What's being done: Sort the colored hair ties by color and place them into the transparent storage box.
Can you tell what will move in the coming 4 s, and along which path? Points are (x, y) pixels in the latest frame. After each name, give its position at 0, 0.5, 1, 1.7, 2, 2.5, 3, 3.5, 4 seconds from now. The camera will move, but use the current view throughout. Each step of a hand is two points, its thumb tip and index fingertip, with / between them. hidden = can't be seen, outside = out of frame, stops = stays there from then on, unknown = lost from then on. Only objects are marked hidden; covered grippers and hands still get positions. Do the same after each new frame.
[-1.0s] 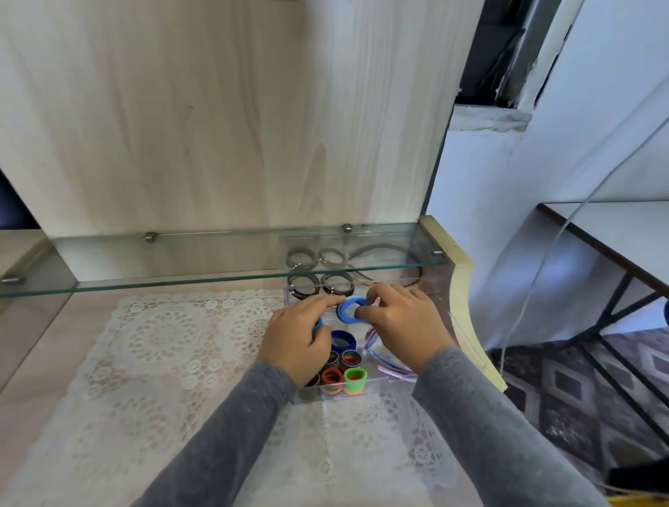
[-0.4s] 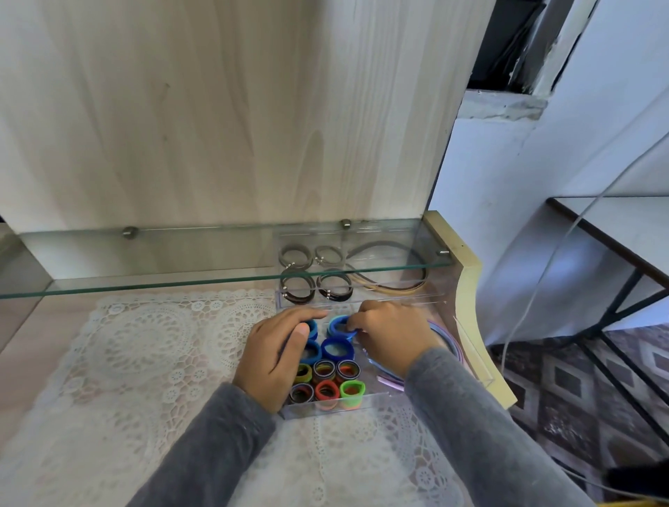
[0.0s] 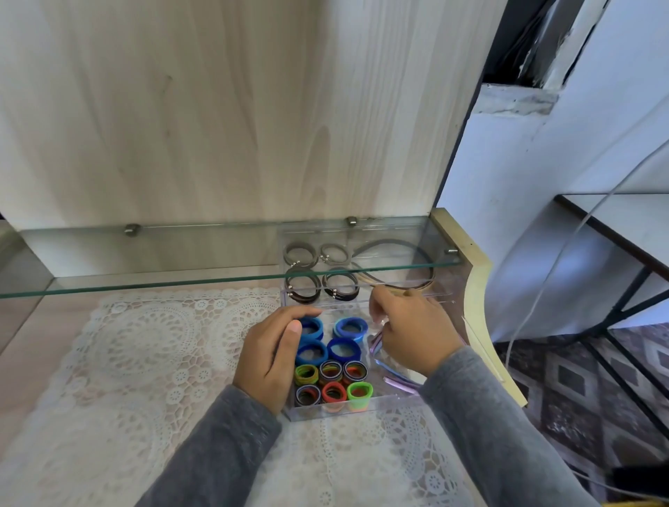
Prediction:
left hand: (292, 315)/(315, 310) (283, 315)/(303, 307) (283, 317)/(301, 308) (289, 353)/(306, 339) (286, 357)/(302, 343) (283, 355)/(298, 340) (271, 365)/(287, 342) (260, 383)/(279, 354) (262, 390)/(281, 360)
right hand: (393, 318)/(372, 307) (367, 325)/(355, 307) (364, 325)/(358, 307) (360, 342)/(355, 338) (361, 355)/(358, 346) (367, 329)/(359, 320) (371, 343)/(361, 339) (370, 354)/(364, 353) (372, 361)/(367, 360)

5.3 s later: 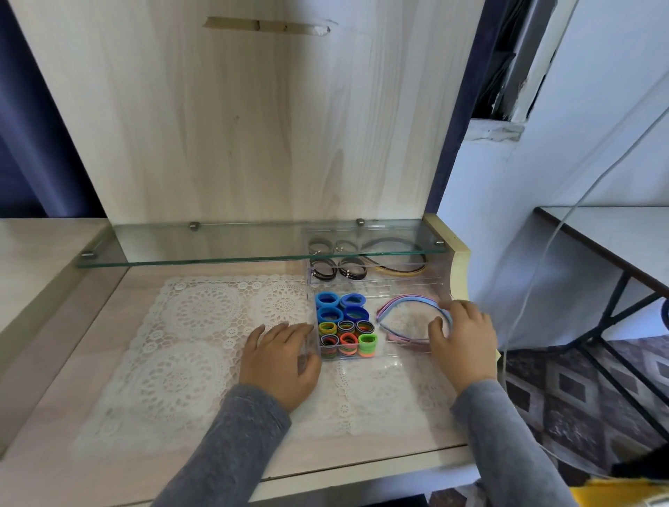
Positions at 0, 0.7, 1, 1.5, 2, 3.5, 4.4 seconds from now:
transparent storage box drawer: (385, 322) (388, 324) (385, 321) (382, 317) (378, 307) (366, 273) (368, 273)
left hand: (313, 352)/(312, 324) (320, 352)/(318, 319) (317, 343)/(312, 311) (315, 337)/(311, 307) (312, 326)/(311, 299) (308, 292)/(303, 256) (307, 287)/(309, 262)
right hand: (440, 322)/(439, 311) (438, 326)/(464, 307) (437, 322)/(462, 304) (425, 319)/(454, 299) (409, 320)/(440, 290) (370, 284)/(427, 262) (366, 282)/(427, 265)

